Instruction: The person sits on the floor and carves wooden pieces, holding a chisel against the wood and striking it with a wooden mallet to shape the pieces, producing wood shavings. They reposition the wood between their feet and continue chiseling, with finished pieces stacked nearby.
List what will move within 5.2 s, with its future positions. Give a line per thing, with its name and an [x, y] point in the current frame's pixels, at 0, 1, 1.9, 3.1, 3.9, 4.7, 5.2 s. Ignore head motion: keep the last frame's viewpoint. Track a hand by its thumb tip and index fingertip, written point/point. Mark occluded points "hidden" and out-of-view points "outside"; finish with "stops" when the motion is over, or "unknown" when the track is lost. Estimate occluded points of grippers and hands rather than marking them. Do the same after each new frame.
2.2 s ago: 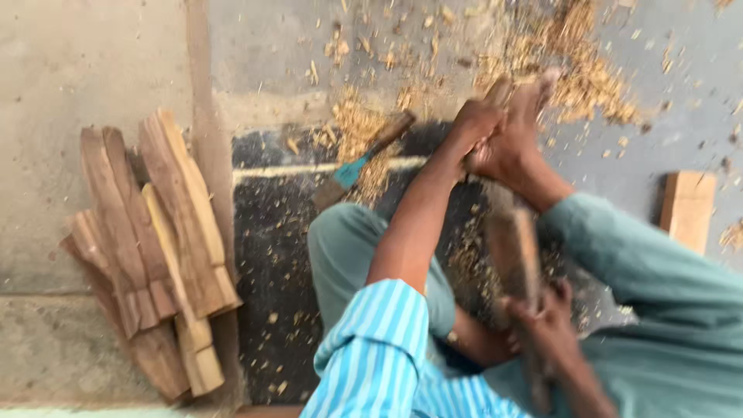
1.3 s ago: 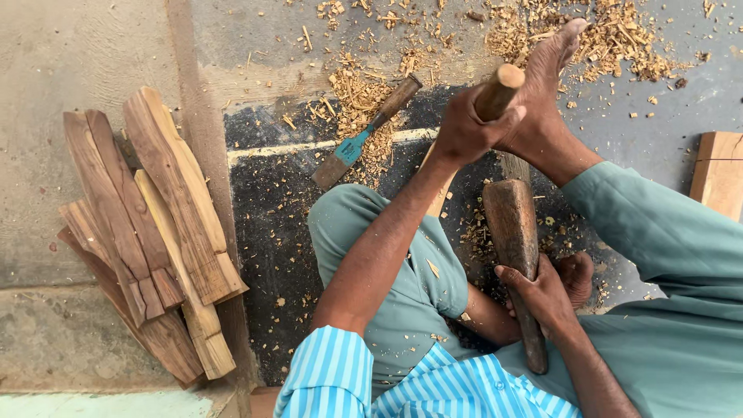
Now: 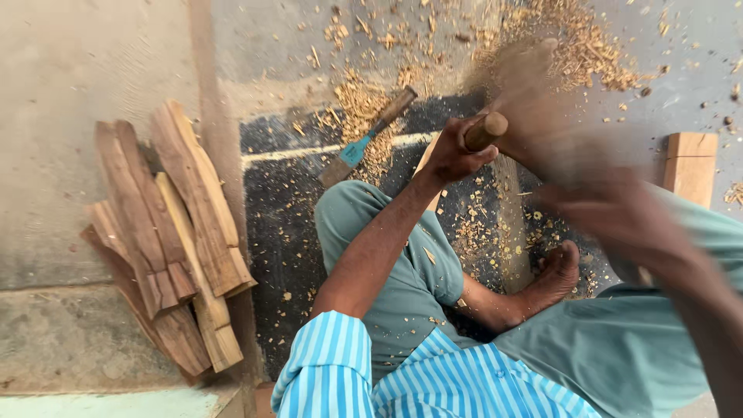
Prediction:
wooden mallet: [557, 139] [605, 168] [510, 260] [515, 249] [542, 128] outside [719, 176]
narrow chisel with wooden handle: [479, 135] [478, 121] [484, 81] [526, 135] [479, 123] [470, 131] [470, 126]
left hand: [494, 157]/[497, 134] [495, 143]/[490, 131] [500, 95]/[488, 99] [532, 145]/[534, 129] [498, 139]/[497, 133] [496, 148]/[490, 141] [497, 144]/[495, 130]
right hand: [540, 190]/[565, 158] [531, 171]/[567, 145] [503, 276]/[512, 277] [499, 258]/[510, 250] [531, 184]/[560, 140] [620, 172]/[682, 119] [624, 167]/[682, 119]

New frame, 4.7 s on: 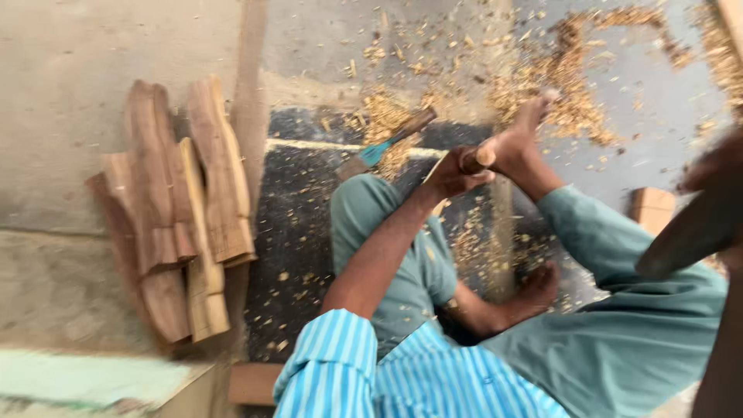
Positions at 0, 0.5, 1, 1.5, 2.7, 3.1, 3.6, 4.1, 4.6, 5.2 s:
wooden mallet: [702, 226] [677, 213] [684, 192] [513, 266] [612, 232] [544, 150] [537, 122] [533, 129] [571, 228] [533, 271]
narrow chisel with wooden handle: [475, 160] [475, 156] [473, 159] [498, 118] [465, 144] [480, 142] [484, 138] [487, 135] [475, 165] [445, 148]
left hand: [495, 178]/[490, 172] [497, 174]/[496, 163] [490, 174]/[494, 162] [507, 138]/[500, 142] [486, 155]/[479, 151] [505, 145]/[499, 140] [501, 145]/[495, 139] [494, 150]/[491, 144] [508, 146]/[497, 151] [474, 153]/[458, 161]
right hand: [603, 198]/[651, 166] [606, 197]/[651, 167] [603, 199]/[611, 186] [503, 272]/[513, 276] [569, 272]/[591, 239] [549, 203]/[591, 140] [552, 164]/[580, 107] [542, 167]/[580, 112] [555, 239]/[570, 214] [519, 287]/[528, 264]

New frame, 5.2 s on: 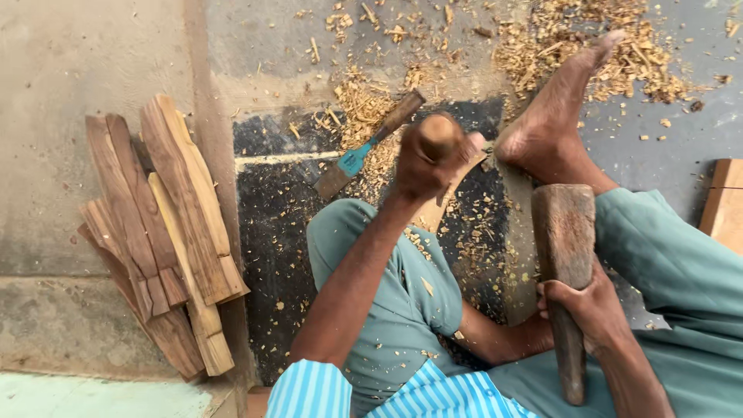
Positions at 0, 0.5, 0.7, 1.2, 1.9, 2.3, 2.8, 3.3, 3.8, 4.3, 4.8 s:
wooden mallet: [565, 267] [565, 273] [569, 273] [705, 221] [569, 142] [557, 181] [596, 271] [570, 255] [547, 148] outside [546, 234]
narrow chisel with wooden handle: [438, 142] [454, 147] [454, 139] [482, 141] [458, 162] [424, 245] [471, 232] [455, 159] [462, 161] [467, 163] [400, 241]
left hand: [475, 144]/[457, 155] [489, 149]/[474, 152] [490, 141]/[477, 147] [507, 139]/[497, 135] [492, 167]/[484, 158] [486, 178]/[475, 174] [490, 194]/[476, 202] [491, 157]/[477, 166] [508, 167]/[504, 151] [487, 172]/[476, 172] [441, 202]/[436, 199]
right hand: [546, 289]/[559, 256] [541, 294]/[556, 262] [548, 294]/[561, 261] [612, 259]/[628, 239] [577, 216]/[604, 141] [558, 252]/[618, 151] [564, 314]/[629, 244] [545, 301]/[598, 224] [574, 224]/[597, 122] [597, 189]/[665, 102] [530, 277]/[584, 211]

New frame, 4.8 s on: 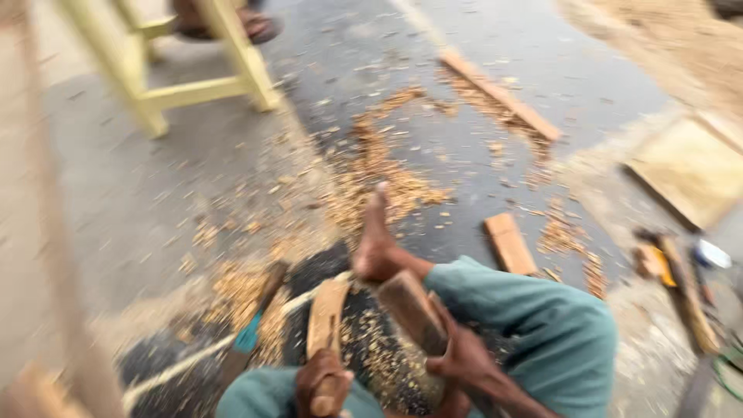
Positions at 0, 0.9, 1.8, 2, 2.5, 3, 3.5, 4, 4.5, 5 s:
wooden mallet: [420, 319] [441, 366] [358, 406] [349, 415] [333, 293] [327, 340] [323, 336] [439, 335] [433, 376] [435, 362]
narrow chisel with wooden handle: [326, 389] [291, 356] [321, 355] [317, 356] [315, 303] [327, 275] [338, 250] [348, 228] [346, 230] [308, 265]
left hand: [346, 333]/[341, 333] [309, 331]/[300, 337] [338, 361]/[325, 356] [338, 347]/[325, 339] [338, 293]/[321, 282] [346, 289]/[320, 274] [337, 295]/[325, 290] [360, 229]/[354, 236] [368, 232]/[362, 235] [323, 258]/[294, 256]
right hand: [428, 359]/[434, 290] [431, 380]/[436, 342] [366, 246]/[384, 188] [386, 357]/[365, 292] [380, 342]/[360, 279] [356, 364]/[324, 302] [350, 356]/[330, 291] [427, 343]/[449, 288] [421, 379]/[434, 334] [423, 362]/[432, 326]

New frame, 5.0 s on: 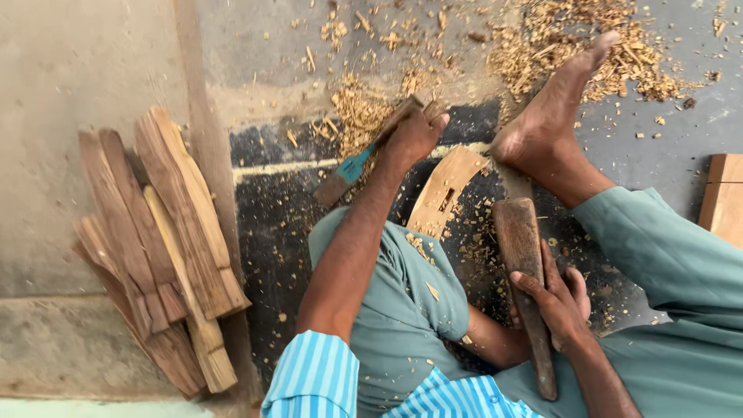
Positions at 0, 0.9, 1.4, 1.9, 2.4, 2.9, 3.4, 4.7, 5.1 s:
wooden mallet: [525, 279] [704, 278] [694, 112] [587, 221] [527, 300] [546, 337] [545, 315] [536, 302] [536, 299]
narrow chisel with wooden handle: [428, 116] [492, 157] [510, 89] [499, 102] [508, 116] [437, 109] [412, 151] hidden [391, 174]
wide chisel with teal blade: [365, 154] [365, 154] [365, 154] [365, 154] [365, 154] [365, 154] [365, 154] [425, 166] [440, 165]
left hand: [450, 115]/[415, 99] [514, 173]/[513, 152] [524, 104]/[518, 97] [510, 110]/[500, 121] [527, 88]/[512, 120] [467, 113]/[434, 95] [423, 139]/[397, 97] [449, 147]/[439, 151] [473, 145]/[461, 149]
right hand: [516, 274]/[540, 243] [628, 292]/[691, 234] [625, 173]/[695, 92] [565, 246]/[600, 184] [514, 318]/[522, 284] [479, 238]/[489, 199] [457, 277]/[452, 253] [513, 297]/[544, 263] [516, 300]/[542, 263]

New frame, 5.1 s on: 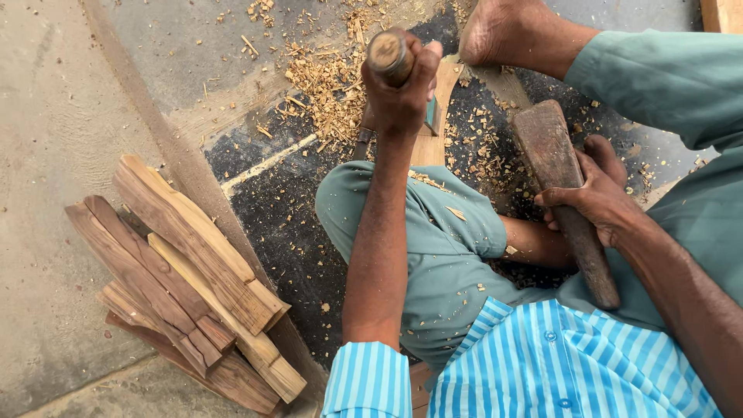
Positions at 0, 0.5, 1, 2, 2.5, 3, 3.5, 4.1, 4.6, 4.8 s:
wooden mallet: [562, 189] [665, 95] [623, 22] [514, 38] [670, 39] [676, 33] [532, 11] [516, 24] outside outside
wide chisel with teal blade: [412, 91] [446, 72] [438, 68] [461, 86] [454, 47] [483, 31] [447, 65] [463, 81] [482, 46] [483, 57]
left hand: [435, 50]/[425, 60] [484, 68]/[468, 68] [475, 60]/[463, 57] [491, 63]/[469, 8] [486, 42]/[473, 50] [506, 32]/[496, 16] [477, 62]/[464, 53] [514, 57]/[502, 40] [504, 46]/[493, 31] [507, 67]/[498, 46]
right hand: [542, 199]/[554, 155] [618, 177]/[632, 95] [603, 111]/[585, 3] [562, 125]/outside [642, 155]/[673, 147] [652, 135]/[670, 144] [594, 89]/outside [589, 84]/outside [566, 82]/outside [574, 108]/outside

